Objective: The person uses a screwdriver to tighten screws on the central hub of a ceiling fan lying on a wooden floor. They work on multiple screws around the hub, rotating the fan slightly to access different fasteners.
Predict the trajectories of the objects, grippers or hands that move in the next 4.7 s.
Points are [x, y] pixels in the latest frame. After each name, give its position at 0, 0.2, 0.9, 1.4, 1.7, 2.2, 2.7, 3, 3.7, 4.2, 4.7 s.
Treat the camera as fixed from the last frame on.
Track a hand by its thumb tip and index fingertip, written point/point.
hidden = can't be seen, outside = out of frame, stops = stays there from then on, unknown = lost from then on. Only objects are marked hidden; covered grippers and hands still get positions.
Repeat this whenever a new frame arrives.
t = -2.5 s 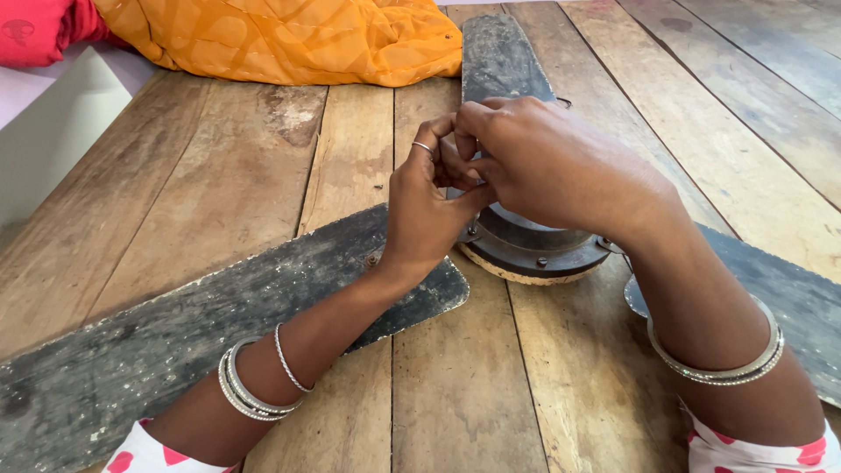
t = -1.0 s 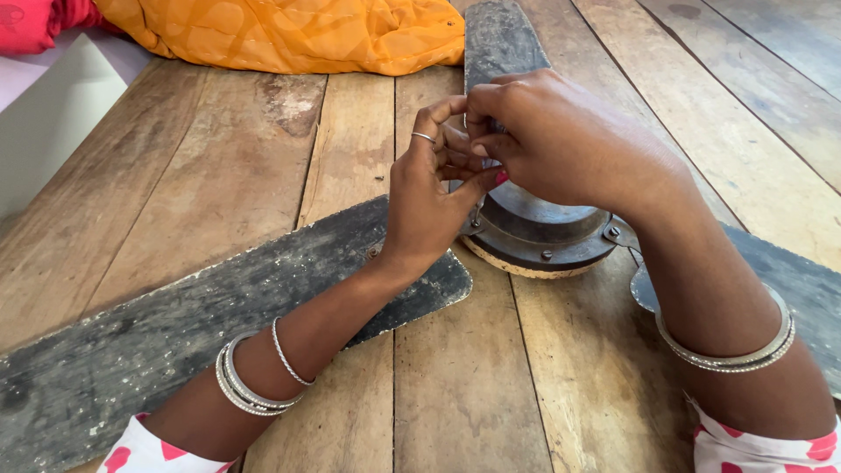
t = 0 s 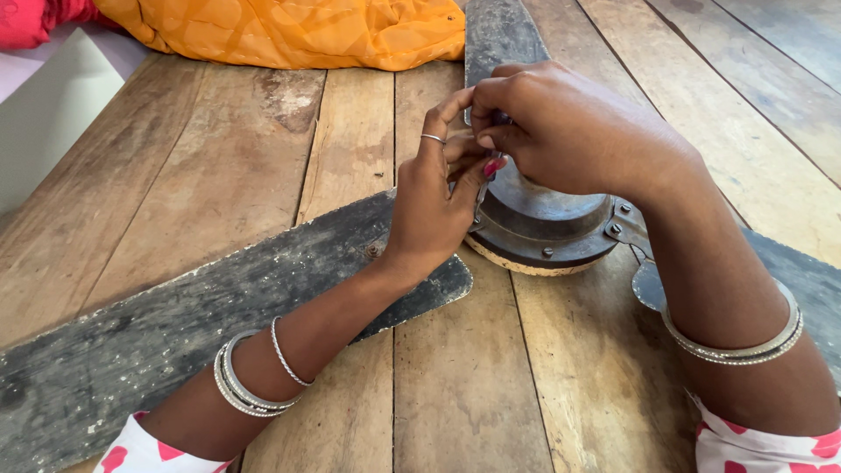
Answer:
clear tester screwdriver with red cap: [491, 168] [491, 172] [490, 161] [489, 162] [490, 163] [489, 165] [490, 167] [490, 167] [496, 164] [501, 162] [627, 167]
left hand: [489, 161]/[467, 86] [489, 161]/[465, 86] [506, 170]/[464, 102] [509, 169]/[465, 100] [507, 171]/[465, 101] [507, 171]/[465, 100] [507, 172]/[465, 101] [506, 171]/[466, 101] [510, 176]/[466, 102] [515, 180]/[472, 47] [614, 166]/[604, 58]
right hand: [493, 137]/[487, 128] [496, 136]/[489, 126] [492, 150]/[473, 132] [494, 157]/[475, 149] [495, 162]/[482, 157] [497, 161]/[481, 159] [503, 165]/[484, 159] [501, 167]/[483, 159] [493, 173]/[468, 158] [507, 150]/[492, 117] [635, 151]/[632, 141]

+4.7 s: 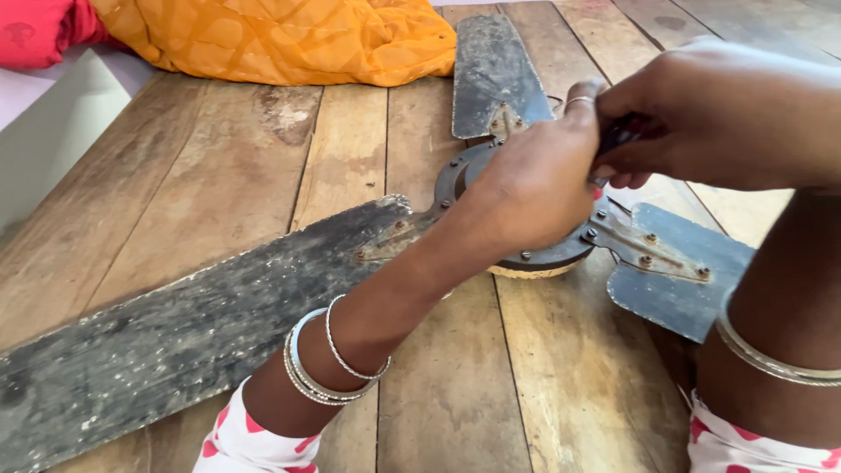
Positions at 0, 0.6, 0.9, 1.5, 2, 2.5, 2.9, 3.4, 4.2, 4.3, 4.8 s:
clear tester screwdriver with red cap: [601, 177] [563, 194] [573, 194] [576, 194] [578, 201] [561, 205] [557, 205] [569, 182] [565, 202] [564, 200] [563, 187]
left hand: [588, 177]/[577, 75] [559, 175]/[564, 136] [576, 199]/[579, 171] [583, 193]/[586, 155] [581, 199]/[579, 155] [608, 125]/[630, 8] [641, 93]/[650, 36] [570, 172]/[562, 74] [592, 215]/[561, 164] [597, 213]/[564, 164] [570, 198]/[540, 130]
right hand: [605, 162]/[604, 153] [589, 167]/[579, 167] [602, 162]/[580, 170] [621, 158]/[612, 164] [611, 171]/[601, 176] [585, 166]/[566, 143] [570, 161]/[544, 143] [585, 164]/[582, 138] [569, 179]/[548, 176] [565, 181]/[545, 185] [585, 171]/[554, 163]

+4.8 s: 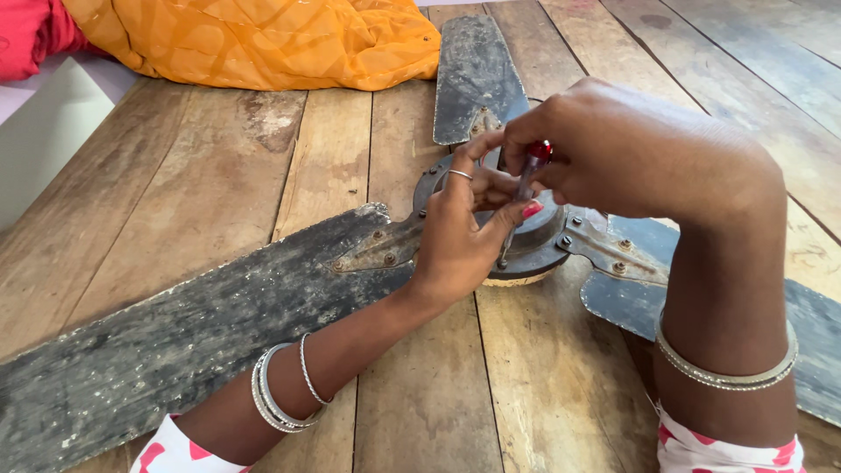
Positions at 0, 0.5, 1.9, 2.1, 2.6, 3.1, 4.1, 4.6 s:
clear tester screwdriver with red cap: [524, 192] [520, 199] [588, 180] stops
left hand: [533, 203]/[503, 135] [534, 205]/[506, 136] [565, 256]/[579, 205] [563, 259]/[577, 207] [572, 223]/[557, 157] [583, 144]/[562, 2] [639, 176]/[589, 93] [621, 181]/[603, 96]
right hand: [542, 178]/[513, 169] [515, 189]/[492, 182] [600, 145]/[607, 157] [608, 141]/[616, 152] [599, 148]/[599, 150] [615, 129]/[629, 132] [613, 120]/[602, 117] [629, 132]/[610, 122]

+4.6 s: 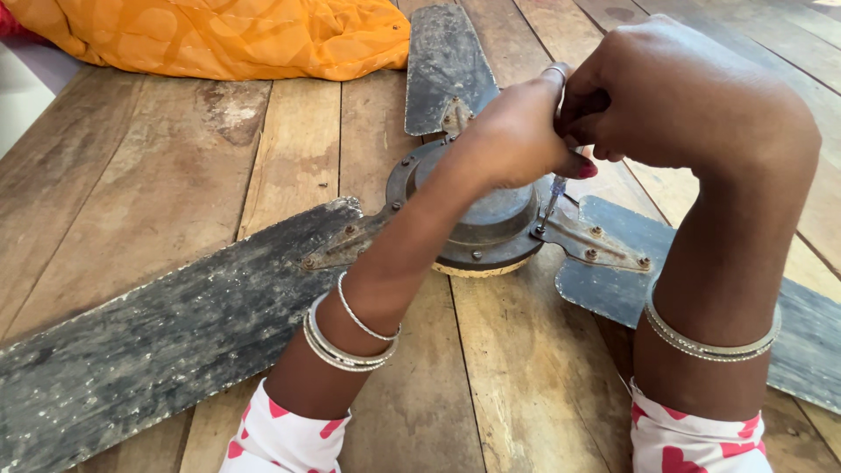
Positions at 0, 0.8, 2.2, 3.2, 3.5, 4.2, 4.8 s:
left hand: [591, 177]/[572, 91] [595, 177]/[566, 151] [604, 176]/[580, 119] [597, 178]/[575, 129] [596, 178]/[579, 127] [597, 179]/[580, 113] [602, 174]/[597, 101]
right hand: [597, 127]/[579, 117] [598, 125]/[594, 126] [607, 121]/[589, 108] [616, 125]/[603, 116] [609, 123]/[595, 113] [594, 117]/[608, 118] [589, 123]/[586, 104]

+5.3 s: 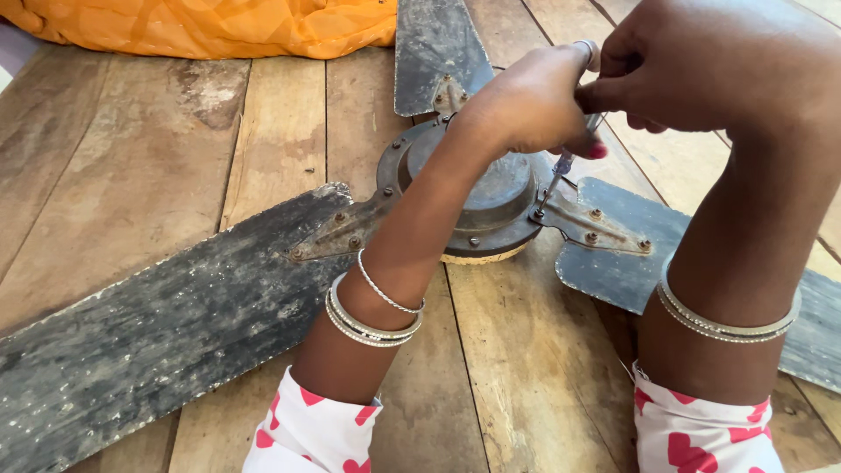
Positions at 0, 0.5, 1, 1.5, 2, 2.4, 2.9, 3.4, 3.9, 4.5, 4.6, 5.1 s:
clear tester screwdriver with red cap: [573, 148] [576, 147] [590, 123] [582, 133] [581, 133] [583, 130] stops
left hand: [594, 148]/[591, 86] [597, 150]/[592, 105] [612, 126]/[594, 78] [606, 130]/[594, 66] [601, 135]/[593, 71] [617, 143]/[593, 87] [607, 127]/[599, 60] [611, 140]/[589, 69] [600, 124]/[590, 47] [608, 115]/[596, 110] [613, 119]/[599, 112] [612, 132]/[572, 114]
right hand: [596, 97]/[625, 106] [599, 95]/[599, 85] [618, 81]/[607, 64] [605, 77]/[601, 71] [601, 82]/[600, 74] [620, 83]/[600, 66] [608, 84]/[591, 65] [610, 85]/[595, 69] [610, 88]/[593, 81] [613, 88]/[603, 69] [600, 79]/[595, 61] [605, 81]/[609, 79]

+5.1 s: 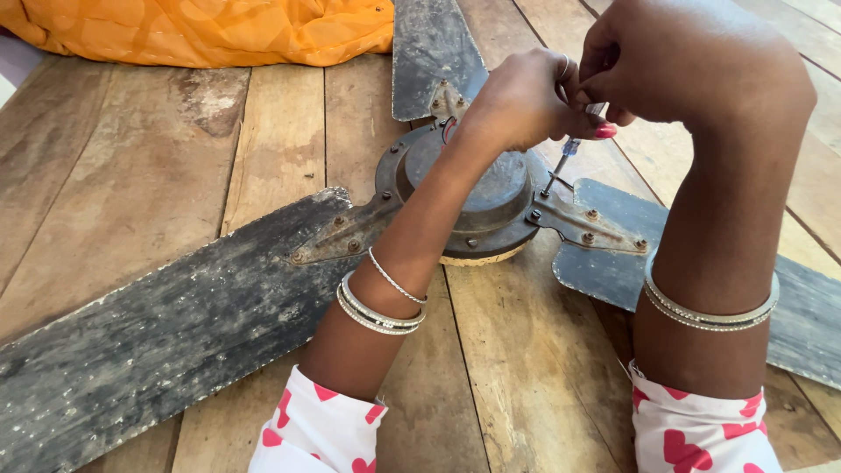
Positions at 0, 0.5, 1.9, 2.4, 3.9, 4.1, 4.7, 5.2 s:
clear tester screwdriver with red cap: [580, 130] [577, 128] [558, 90] [559, 92] [551, 108] stops
left hand: [605, 134]/[565, 116] [600, 122]/[580, 69] [567, 85]/[564, 40] [566, 87]/[566, 47] [568, 102]/[558, 56] [571, 107]/[551, 59] [566, 104]/[544, 54] [564, 101]/[545, 44]
right hand: [597, 84]/[601, 81] [602, 83]/[573, 71] [584, 83]/[561, 67] [593, 80]/[568, 66] [556, 77]/[574, 52] [566, 77]/[567, 67] [566, 76]/[552, 70] [550, 75]/[550, 66]

